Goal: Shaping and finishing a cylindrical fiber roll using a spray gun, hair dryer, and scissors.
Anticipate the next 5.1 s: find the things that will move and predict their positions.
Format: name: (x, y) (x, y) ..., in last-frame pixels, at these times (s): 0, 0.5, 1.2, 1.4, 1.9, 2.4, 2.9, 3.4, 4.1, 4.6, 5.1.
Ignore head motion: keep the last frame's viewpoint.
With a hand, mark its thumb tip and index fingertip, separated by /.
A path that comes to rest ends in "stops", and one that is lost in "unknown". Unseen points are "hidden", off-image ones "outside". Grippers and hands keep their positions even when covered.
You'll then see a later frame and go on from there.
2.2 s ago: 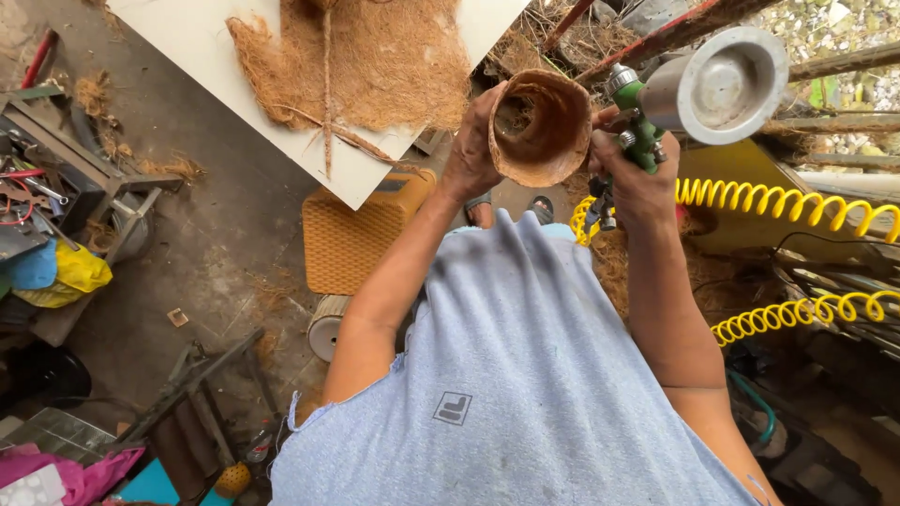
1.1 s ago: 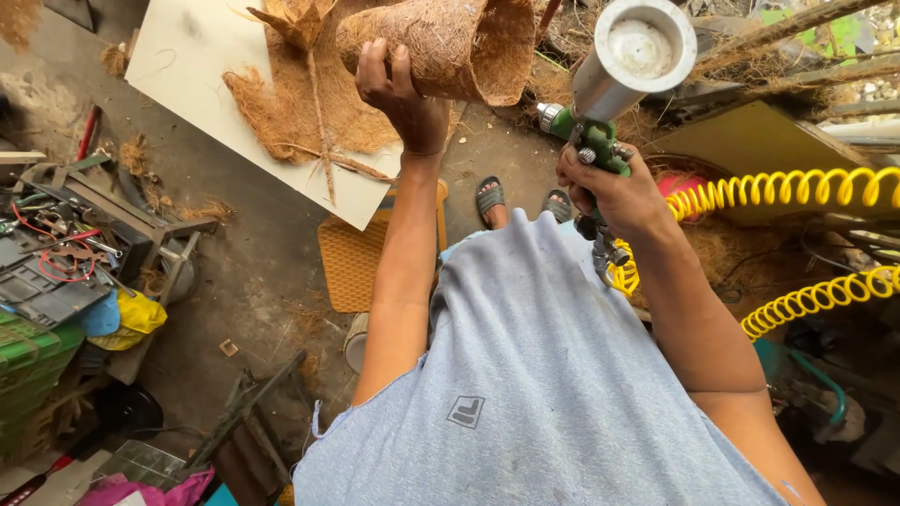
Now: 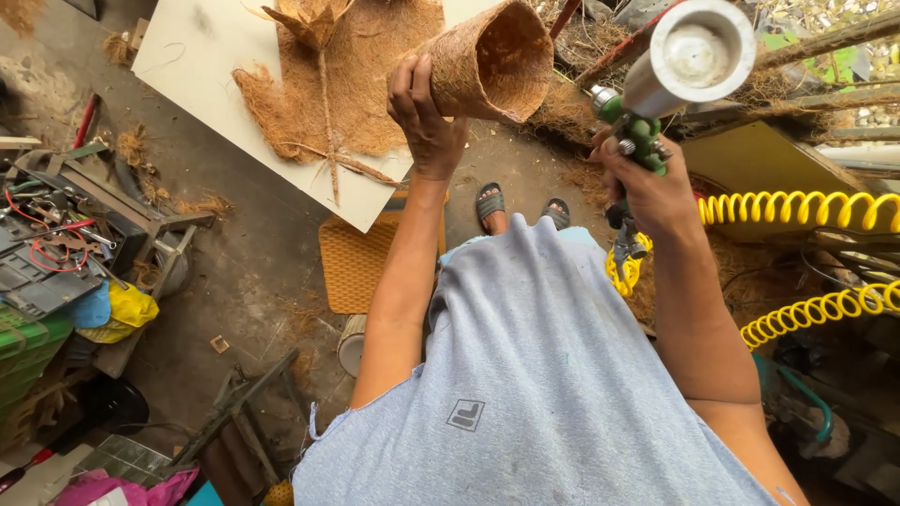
brown coconut fiber roll: (481, 65) (513, 68) (493, 76) (507, 77) (471, 53) (487, 53) (490, 53) (489, 40) (550, 70) (499, 46) (499, 41)
green spray gun with metal cup: (651, 98) (664, 69) (664, 61) (673, 60) (649, 121) (619, 118) (642, 89) (629, 115) (649, 123) (650, 132) (645, 112)
left hand: (460, 89)/(425, 63) (484, 114)/(456, 60) (471, 93)/(472, 55) (488, 99)/(465, 55) (450, 61)/(470, 48) (474, 51)/(491, 51) (478, 47)/(500, 53) (472, 46)/(489, 44) (513, 77)/(553, 65) (512, 67)/(511, 55) (500, 61)/(503, 53)
right hand: (602, 146)/(598, 147) (612, 116)/(624, 128) (621, 104)/(645, 106) (633, 104)/(629, 111) (606, 156)/(601, 156) (583, 154)/(594, 161) (601, 125)/(611, 137) (590, 150)/(592, 152) (591, 135)/(612, 95) (609, 158)/(605, 161) (605, 144)/(614, 160)

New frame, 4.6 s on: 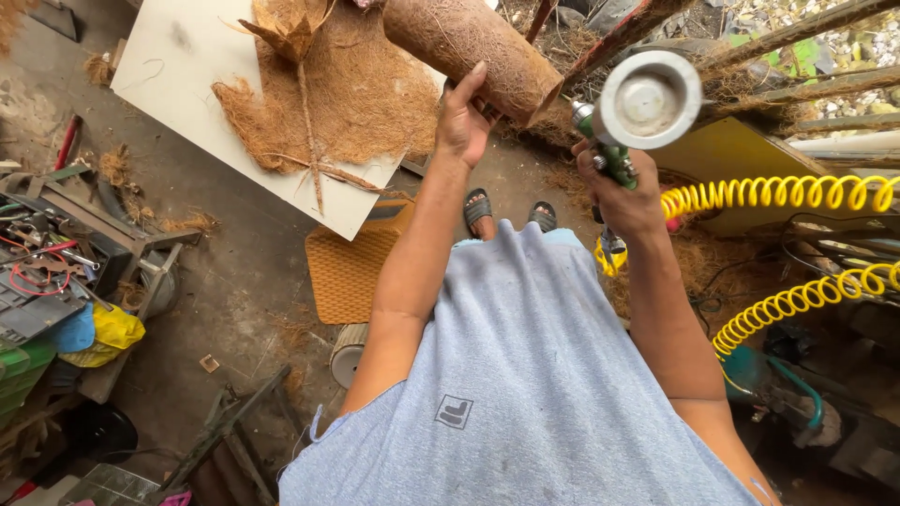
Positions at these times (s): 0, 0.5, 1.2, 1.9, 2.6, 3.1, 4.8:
brown coconut fiber roll: (471, 53) (471, 48) (485, 48) (502, 56) (511, 80) (476, 64) (522, 132)
green spray gun with metal cup: (619, 129) (612, 111) (638, 90) (632, 110) (604, 95) (600, 103) hidden
left hand: (485, 73)/(484, 62) (472, 67)/(477, 60) (475, 68)/(484, 61) (470, 85)/(443, 47) (467, 96)/(461, 57) (441, 79)/(442, 45) (515, 186)/(503, 122)
right hand: (581, 156)/(578, 160) (576, 143)/(586, 159) (592, 129)/(601, 140) (589, 153)/(591, 157) (567, 143)/(580, 150) (572, 156)/(584, 165) unknown

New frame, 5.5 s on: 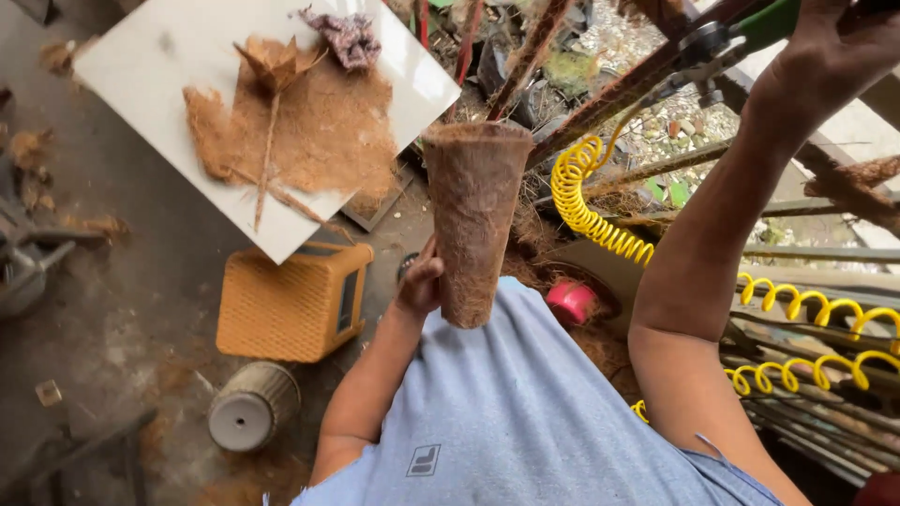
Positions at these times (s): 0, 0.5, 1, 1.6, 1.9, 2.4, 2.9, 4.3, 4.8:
brown coconut fiber roll: (474, 218) (509, 228) (578, 259) (652, 346) (672, 354) (773, 420) (743, 349) (692, 379) (677, 373)
black hair dryer: hidden hidden hidden hidden outside outside outside (830, 460) (856, 464)
left hand: (442, 262)/(466, 221) (521, 292)/(488, 233) (577, 299)/(545, 239) (646, 390)/(640, 352) (671, 397)/(661, 341) (754, 463)/(758, 393) (714, 389)/(712, 332) (681, 374)/(678, 354) (670, 371)/(664, 359)
right hand: outside (691, 169)/(701, 156) (603, 299)/(603, 262) outside outside unknown

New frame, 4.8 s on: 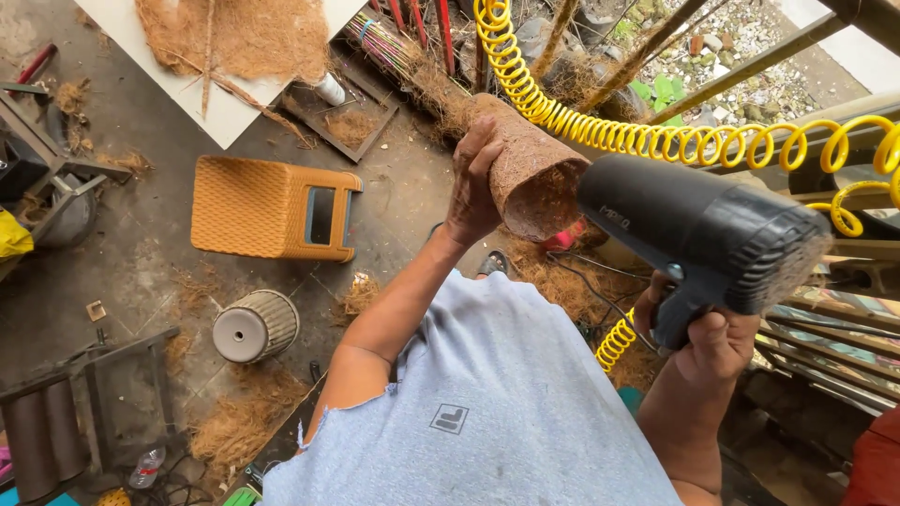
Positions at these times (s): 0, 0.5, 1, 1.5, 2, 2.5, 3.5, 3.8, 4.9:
brown coconut fiber roll: (526, 171) (515, 152) (541, 183) (553, 196) (554, 202) (530, 205) (471, 121) (467, 119) (486, 141)
black hair dryer: (699, 236) (665, 246) (664, 183) (656, 167) (646, 182) (591, 194) (614, 205) (604, 205) (627, 180)
left hand: (529, 179)/(498, 145) (503, 163)/(511, 156) (534, 203)/(553, 204) (525, 194)/(545, 179) (533, 247)/(529, 167) (502, 199)/(529, 195) (463, 141)/(447, 113) (473, 138)/(445, 120) (520, 184)/(473, 133)
right hand: (706, 319)/(693, 262) (691, 321)/(658, 301) (704, 253)/(651, 221) (685, 241)/(637, 214) (680, 243)/(631, 219) (633, 251)/(592, 225) (638, 271)/(604, 251) (635, 269)/(603, 249) (648, 244)/(613, 219)

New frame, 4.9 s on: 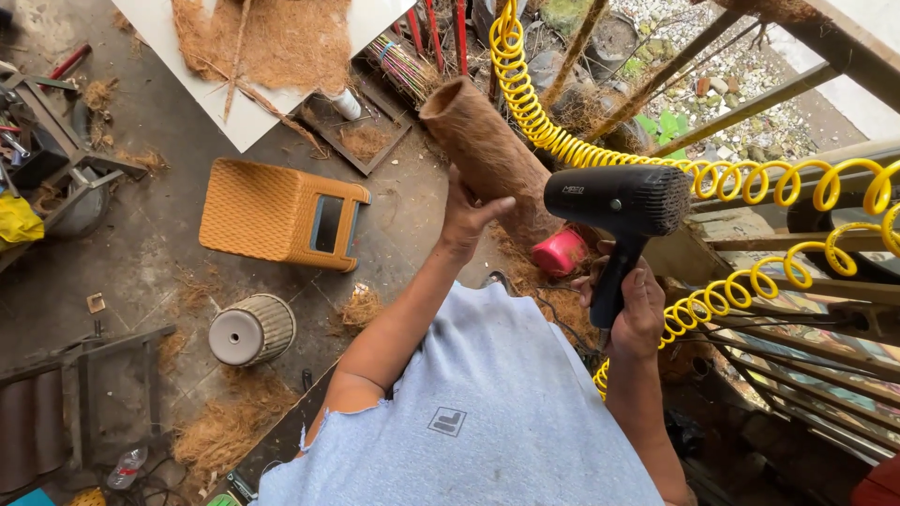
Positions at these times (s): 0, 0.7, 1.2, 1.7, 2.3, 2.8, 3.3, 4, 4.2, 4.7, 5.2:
brown coconut fiber roll: (489, 160) (521, 178) (513, 186) (515, 184) (518, 176) (480, 152) (469, 158) (474, 177) stops
black hair dryer: (622, 205) (666, 193) (633, 197) (625, 201) (650, 198) (611, 218) (553, 239) (586, 216) (556, 233) (572, 219) (552, 236)
left hand: (520, 203)/(477, 153) (515, 221)/(490, 158) (507, 213)/(498, 160) (507, 210)/(500, 159) (516, 226)/(489, 155) (458, 179)/(467, 147) (457, 155)/(452, 160) (428, 153)/(474, 151) (427, 150)/(469, 146) (416, 155)/(473, 150) (418, 154)/(474, 150)
right hand: (639, 268)/(607, 243) (680, 268)/(642, 232) (651, 270)/(620, 234) (643, 272)/(614, 240) (664, 270)/(633, 236) (636, 284)/(605, 256) (576, 294)/(554, 292) (602, 275)/(577, 259) (578, 285)/(557, 279) (591, 284)/(562, 261) (576, 295)/(549, 283)

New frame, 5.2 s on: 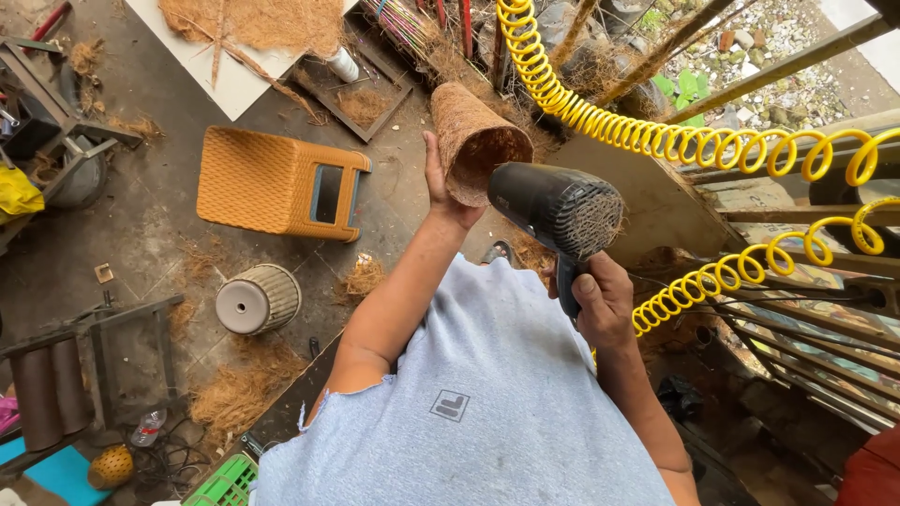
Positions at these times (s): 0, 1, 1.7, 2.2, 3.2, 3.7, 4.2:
brown coconut fiber roll: (478, 143) (479, 136) (479, 130) (510, 153) (518, 156) (504, 153) (462, 143)
black hair dryer: (558, 212) (556, 222) (606, 196) (631, 175) (637, 169) (621, 182) (612, 195)
left hand: (416, 122)/(478, 116) (423, 121)/(468, 111) (476, 138)/(469, 126) (529, 192)/(492, 126) (540, 201)/(499, 131) (509, 165)/(481, 118) (397, 119)/(436, 107)
right hand: (583, 276)/(554, 262) (579, 284)/(555, 276) (623, 267)/(594, 233) (643, 253)/(610, 216) (656, 250)/(621, 211) (649, 256)/(616, 222) (635, 263)/(605, 236)

